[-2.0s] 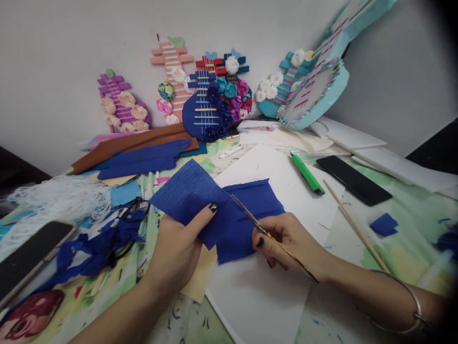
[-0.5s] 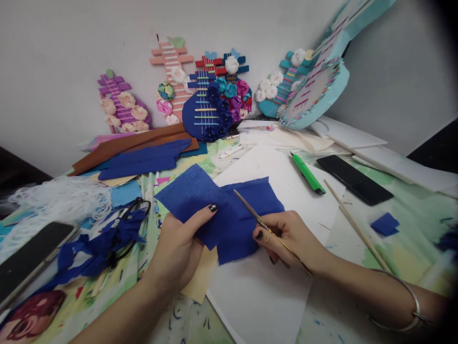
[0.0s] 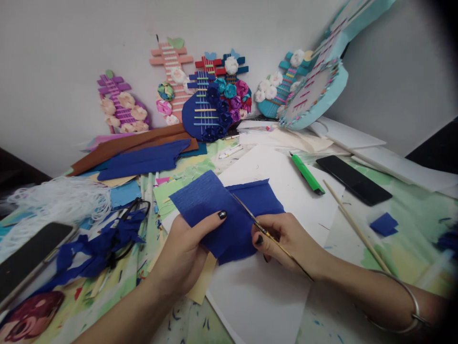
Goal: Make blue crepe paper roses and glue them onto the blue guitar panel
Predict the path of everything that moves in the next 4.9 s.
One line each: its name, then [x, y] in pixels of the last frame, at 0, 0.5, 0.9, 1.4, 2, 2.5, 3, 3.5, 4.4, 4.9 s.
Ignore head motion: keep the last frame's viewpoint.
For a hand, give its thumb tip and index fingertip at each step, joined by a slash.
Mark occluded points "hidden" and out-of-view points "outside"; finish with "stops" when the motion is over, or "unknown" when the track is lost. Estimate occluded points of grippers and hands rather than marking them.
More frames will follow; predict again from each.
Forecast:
small blue crepe paper piece: [206, 210] [208, 211] [209, 212] [209, 212] [216, 215] [217, 228] [214, 227] stops
left hand: [227, 209]/[211, 182] [227, 211]/[213, 184] [227, 211]/[215, 187] [227, 211]/[215, 187] [233, 217]/[225, 191] [228, 211]/[215, 187] stops
right hand: [244, 246]/[259, 249] [243, 243]/[263, 253] [241, 242]/[263, 254] [241, 241]/[264, 254] [243, 239]/[259, 248] [245, 242]/[256, 246] [242, 245]/[257, 252] [239, 246]/[260, 254] [237, 241]/[263, 252] [236, 242]/[261, 253]

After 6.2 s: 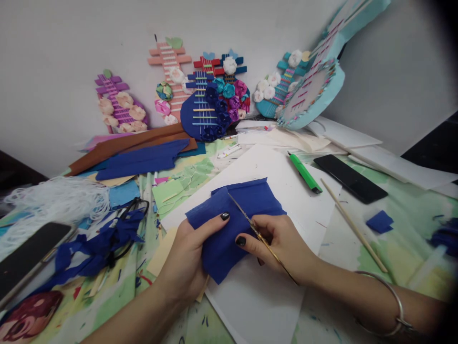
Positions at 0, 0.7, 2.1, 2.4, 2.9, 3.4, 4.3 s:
small blue crepe paper piece: [221, 234] [221, 234] [221, 232] [221, 231] [217, 219] [190, 193] [178, 196]
gold-handled scissors: [258, 234] [259, 233] [257, 233] [257, 232] [267, 214] [295, 182] [293, 180]
left hand: [231, 214]/[225, 195] [230, 215]/[223, 196] [230, 214]/[224, 195] [230, 215]/[223, 195] [222, 204]/[214, 187] [190, 183]/[185, 179] [230, 160]/[226, 164]
right hand: [232, 243]/[255, 248] [233, 240]/[256, 247] [232, 240]/[255, 248] [232, 240]/[254, 248] [250, 218]/[263, 228] [286, 185]/[295, 185] [292, 180]/[290, 179]

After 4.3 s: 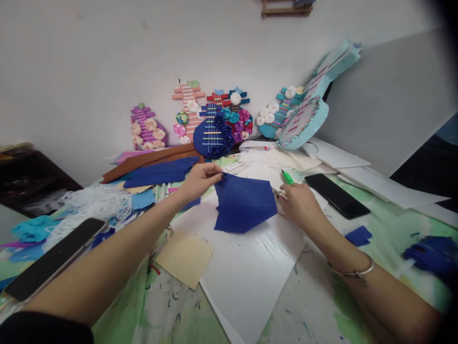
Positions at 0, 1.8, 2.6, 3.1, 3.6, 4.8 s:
large notched blue crepe paper sheet: [243, 203] [230, 216] [230, 215] [222, 201] stops
pale yellow card template: [185, 257] [190, 258] [189, 258] [227, 238] [230, 227] [248, 261]
left hand: [226, 176]/[224, 179] [190, 252]/[171, 237] [185, 253]/[179, 238] [232, 211]/[223, 216] [232, 202]/[228, 207] [237, 220]/[241, 222]
right hand: [280, 194]/[279, 194] [250, 235]/[257, 221] [251, 228]/[256, 226] [237, 226]/[236, 226] [251, 243]/[251, 248] [245, 238]/[239, 215]

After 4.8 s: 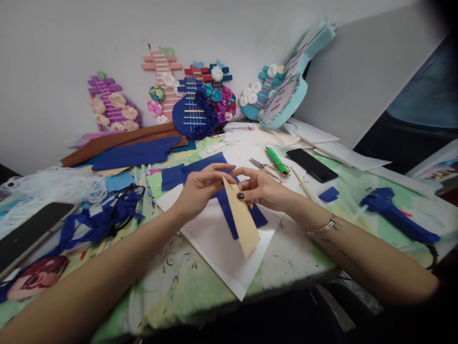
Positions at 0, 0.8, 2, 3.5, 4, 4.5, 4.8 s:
pale yellow card template: [241, 218] [242, 206] [238, 215] stops
left hand: [229, 183]/[233, 185] [220, 193]/[228, 190] stops
right hand: [238, 198]/[230, 181] [242, 190]/[237, 182] [240, 204]/[235, 192] stops

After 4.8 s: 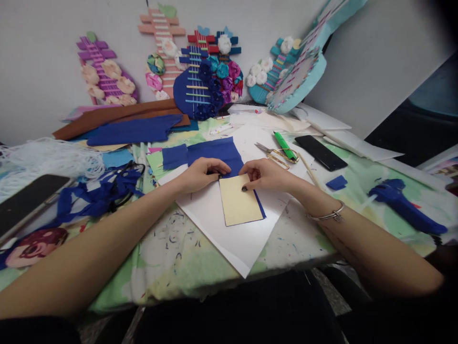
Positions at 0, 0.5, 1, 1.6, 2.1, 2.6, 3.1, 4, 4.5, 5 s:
large notched blue crepe paper sheet: [215, 154] [215, 154] [215, 154] [215, 154] [221, 151] [204, 162] [199, 163] [194, 162] stops
pale yellow card template: [241, 200] [241, 201] [241, 203] [245, 202] [245, 192] [225, 206] [228, 204] stops
green utility knife: [285, 146] [285, 146] [285, 146] [285, 146] [285, 146] [287, 144] [313, 96] [283, 131] [258, 136] [260, 141]
left hand: [221, 176]/[230, 173] [227, 181]/[231, 174] [229, 184]/[239, 190] [248, 220]/[253, 196] [247, 206]/[251, 187] [222, 224]/[236, 198] [230, 221]/[235, 196] [220, 209]/[237, 193] [221, 209]/[236, 194] [225, 213]/[236, 193]
right hand: [243, 189]/[240, 179] [243, 189]/[240, 177] [243, 189]/[240, 175] [257, 164]/[254, 157] [289, 140]/[290, 140] [278, 146]/[285, 144] [323, 93]/[330, 77] [276, 144]/[276, 152] [262, 154]/[260, 150] [262, 154]/[260, 146]

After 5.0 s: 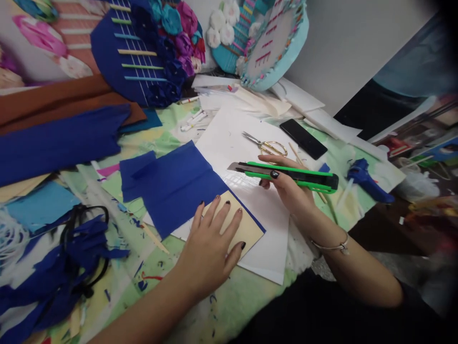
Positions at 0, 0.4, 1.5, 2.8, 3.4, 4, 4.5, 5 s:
green utility knife: [284, 176] [271, 182] [264, 197] [262, 198] [263, 199] [265, 197] [272, 191] [282, 198]
left hand: [238, 240]/[242, 212] [241, 245]/[242, 212] [242, 246]/[243, 213] [244, 247]/[244, 213] [234, 250]/[236, 209] [235, 251]/[234, 205] [234, 249]/[234, 207] [235, 246]/[236, 208]
right hand: [270, 171]/[263, 158] [254, 187]/[249, 172] [247, 201]/[234, 186] [247, 200]/[235, 186] [245, 199]/[234, 186] [247, 197]/[239, 182] [253, 192]/[246, 171] [256, 194]/[251, 174]

